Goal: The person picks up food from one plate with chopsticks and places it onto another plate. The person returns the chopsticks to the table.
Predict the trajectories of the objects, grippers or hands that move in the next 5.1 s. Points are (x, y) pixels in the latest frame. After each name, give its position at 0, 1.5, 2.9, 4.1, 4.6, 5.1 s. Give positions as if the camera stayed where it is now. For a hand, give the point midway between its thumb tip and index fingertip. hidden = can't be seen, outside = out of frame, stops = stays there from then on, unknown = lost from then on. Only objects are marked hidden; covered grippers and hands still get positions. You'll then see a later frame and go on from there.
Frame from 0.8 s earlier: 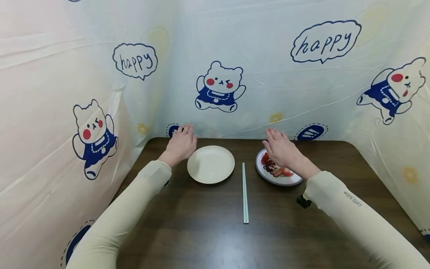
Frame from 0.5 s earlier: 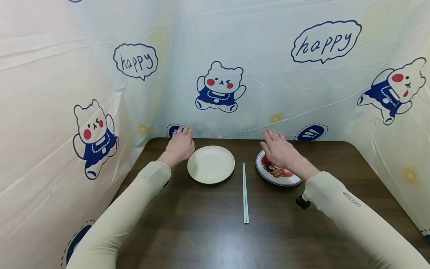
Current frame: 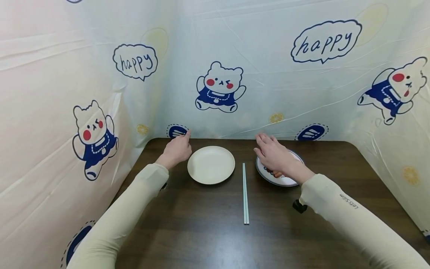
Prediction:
left hand: (183, 137) (179, 154) (184, 159) stops
right hand: (250, 143) (243, 168) (239, 197) (241, 203) (240, 204) (237, 206)

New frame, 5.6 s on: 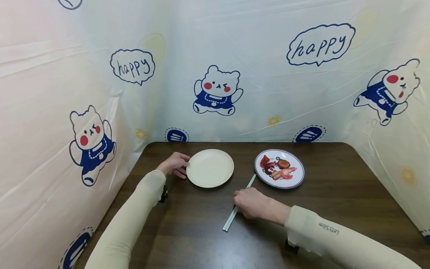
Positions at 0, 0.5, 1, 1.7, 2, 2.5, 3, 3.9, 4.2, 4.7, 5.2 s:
right hand: (235, 209) (233, 211) (230, 212) (228, 214) (224, 213) (220, 211) (217, 212) (219, 213) (221, 212) stops

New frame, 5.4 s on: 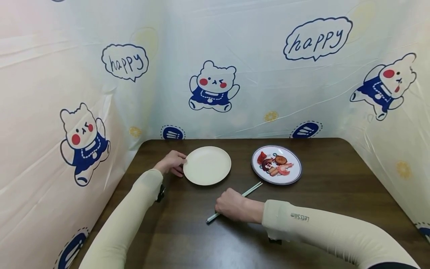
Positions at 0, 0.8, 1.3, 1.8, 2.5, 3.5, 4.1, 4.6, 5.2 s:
pair of pale green chopsticks: (234, 203) (232, 202) (232, 199) (233, 197) (233, 182) (244, 173) (248, 179) (253, 177) (254, 178)
right hand: (219, 211) (217, 208) (217, 204) (217, 201) (215, 188) (234, 173) (237, 172) stops

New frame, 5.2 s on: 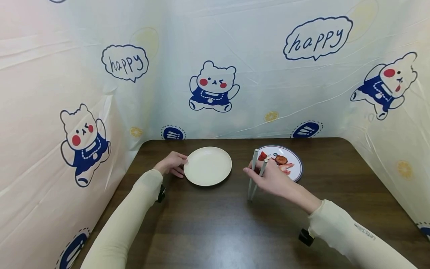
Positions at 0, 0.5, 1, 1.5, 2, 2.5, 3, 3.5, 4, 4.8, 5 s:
pair of pale green chopsticks: (255, 178) (254, 177) (255, 177) (254, 178) (257, 172) (263, 169) (263, 167) (266, 162) (270, 160) (278, 159) (282, 158)
right hand: (239, 174) (240, 173) (241, 170) (240, 172) (247, 164) (255, 158) (260, 152) (261, 152) (265, 150) (274, 149) (277, 148)

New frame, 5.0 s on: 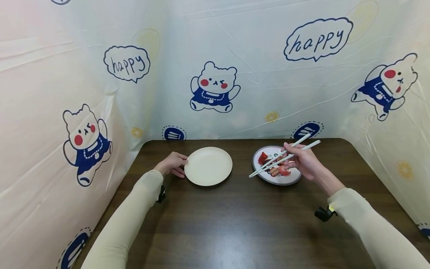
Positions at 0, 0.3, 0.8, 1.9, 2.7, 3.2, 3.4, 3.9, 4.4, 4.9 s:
pair of pale green chopsticks: (282, 158) (287, 157) (298, 156) (305, 156) (309, 158) (308, 158) (305, 158) (307, 159) (305, 159) (303, 157)
right hand: (278, 148) (282, 148) (293, 147) (300, 148) (306, 148) (300, 150) (297, 151) (297, 151) (296, 151) (291, 150)

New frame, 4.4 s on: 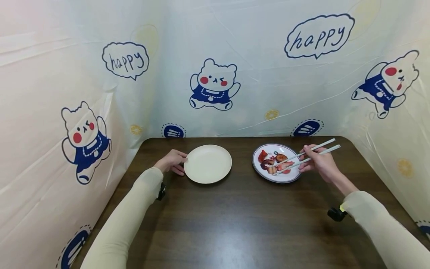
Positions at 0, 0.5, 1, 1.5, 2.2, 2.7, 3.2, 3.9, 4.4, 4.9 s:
pair of pale green chopsticks: (305, 157) (303, 155) (303, 155) (303, 155) (307, 155) (302, 153) (297, 153) (296, 151) (296, 150) (305, 153)
right hand: (296, 149) (292, 149) (291, 148) (291, 148) (298, 147) (289, 146) (285, 146) (282, 144) (285, 144) (295, 145)

